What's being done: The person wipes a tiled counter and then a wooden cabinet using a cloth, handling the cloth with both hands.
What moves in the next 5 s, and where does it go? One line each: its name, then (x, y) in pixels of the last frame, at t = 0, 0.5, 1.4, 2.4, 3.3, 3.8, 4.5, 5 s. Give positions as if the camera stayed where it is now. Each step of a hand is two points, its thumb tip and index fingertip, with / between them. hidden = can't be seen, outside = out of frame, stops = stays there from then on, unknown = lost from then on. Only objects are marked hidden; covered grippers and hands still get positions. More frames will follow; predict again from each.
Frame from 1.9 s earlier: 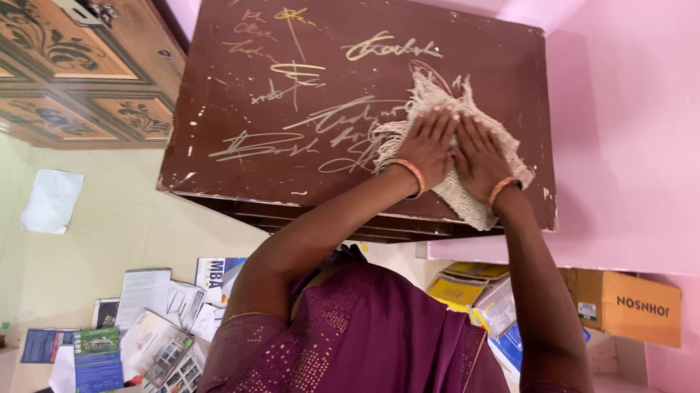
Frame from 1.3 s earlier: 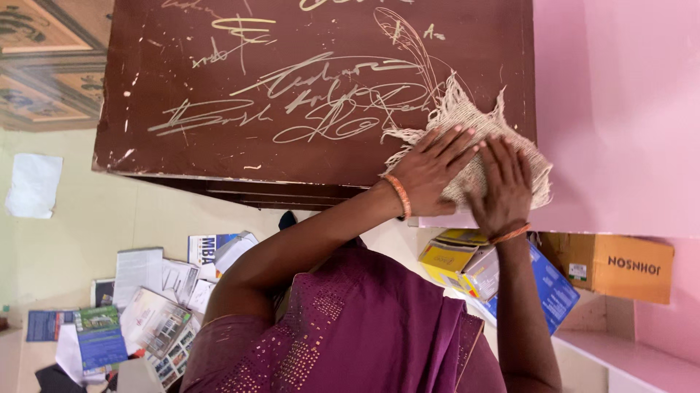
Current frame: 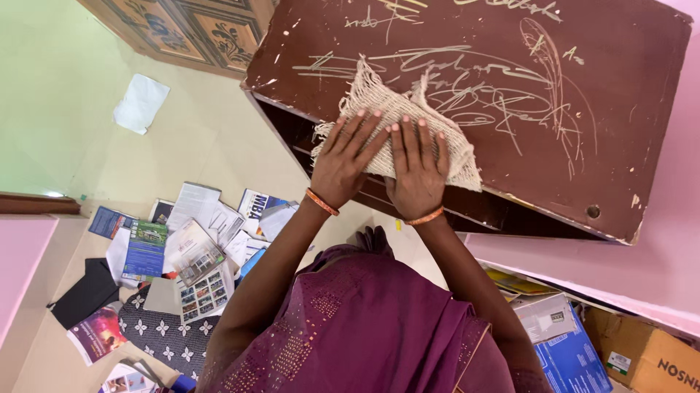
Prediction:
beige frayed woven cloth: (396, 133) (330, 153) (390, 160) (355, 137) hidden hidden hidden hidden
left hand: (359, 160)/(389, 127) (312, 195)/(314, 155) (392, 172)/(392, 145) (357, 150)/(348, 128) (418, 141)/(414, 128) (440, 166)/(437, 155) (435, 190)/(431, 181) (409, 171)/(404, 165)
right hand: (393, 172)/(396, 126) (337, 194)/(319, 153) (417, 167)/(410, 150) (360, 147)/(357, 126) (413, 160)/(414, 143) (450, 195)/(454, 179) (456, 207)/(460, 192) (423, 187)/(424, 172)

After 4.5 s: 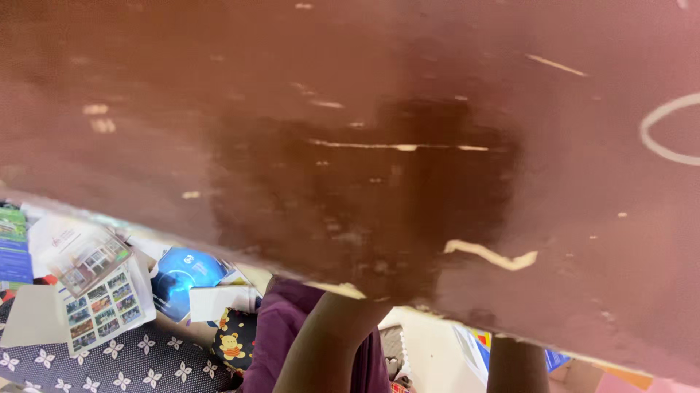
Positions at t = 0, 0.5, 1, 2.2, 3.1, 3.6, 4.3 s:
beige frayed woven cloth: hidden hidden (298, 147) hidden hidden (466, 270) outside
left hand: (462, 211)/(453, 189) (423, 178)/(411, 162) (300, 143)/(288, 116) (405, 255)/(413, 235) (438, 253)/(455, 230) (441, 317)/(473, 282) outside
right hand: (486, 230)/(494, 206) (437, 196)/(441, 170) (330, 160)/(325, 136) (498, 278)/(509, 256) (482, 269)/(495, 246) (461, 327)/(480, 292) outside

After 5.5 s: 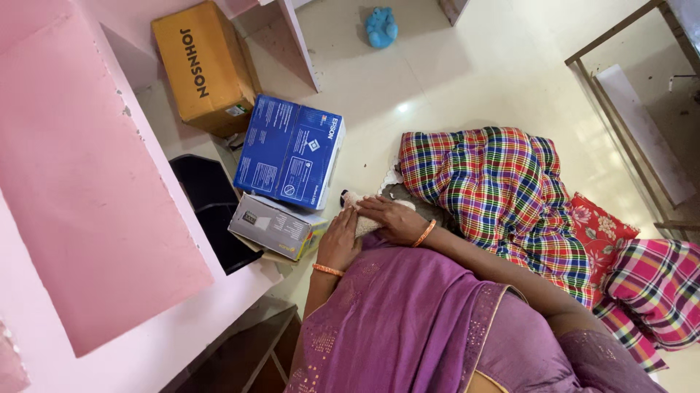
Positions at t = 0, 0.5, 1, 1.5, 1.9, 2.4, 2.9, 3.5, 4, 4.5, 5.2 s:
beige frayed woven cloth: (367, 214) (347, 123) (360, 15) outside outside outside outside outside outside outside outside
left hand: (358, 234)/(351, 205) (335, 142)/(335, 112) (352, 30)/outside outside outside outside outside outside outside outside outside
right hand: (382, 230)/(357, 207) (355, 132)/(338, 105) (371, 19)/outside outside outside outside outside outside outside outside outside

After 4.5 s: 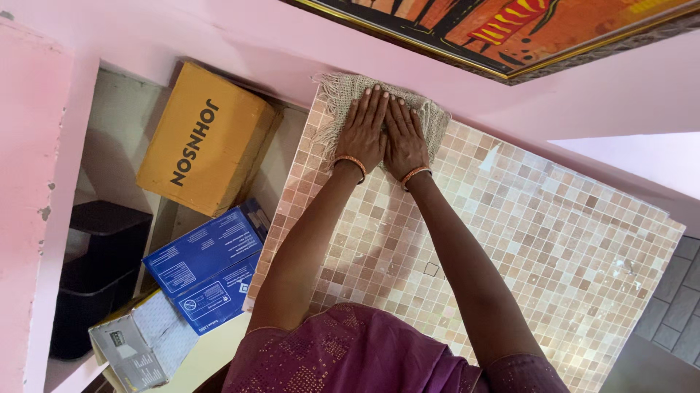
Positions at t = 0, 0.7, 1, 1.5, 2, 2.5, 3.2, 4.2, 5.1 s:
beige frayed woven cloth: (383, 118) (414, 132) (373, 121) (345, 114) (328, 167) (326, 195) stops
left hand: (383, 129)/(384, 93) (417, 145)/(422, 109) (372, 134)/(368, 99) (337, 121)/(326, 86) (326, 177)/(311, 144) (326, 206)/(311, 176) stops
right hand: (386, 132)/(388, 102) (416, 146)/(424, 119) (373, 136)/(374, 106) (339, 120)/(335, 91) (329, 178)/(320, 149) (328, 209)/(317, 182) stops

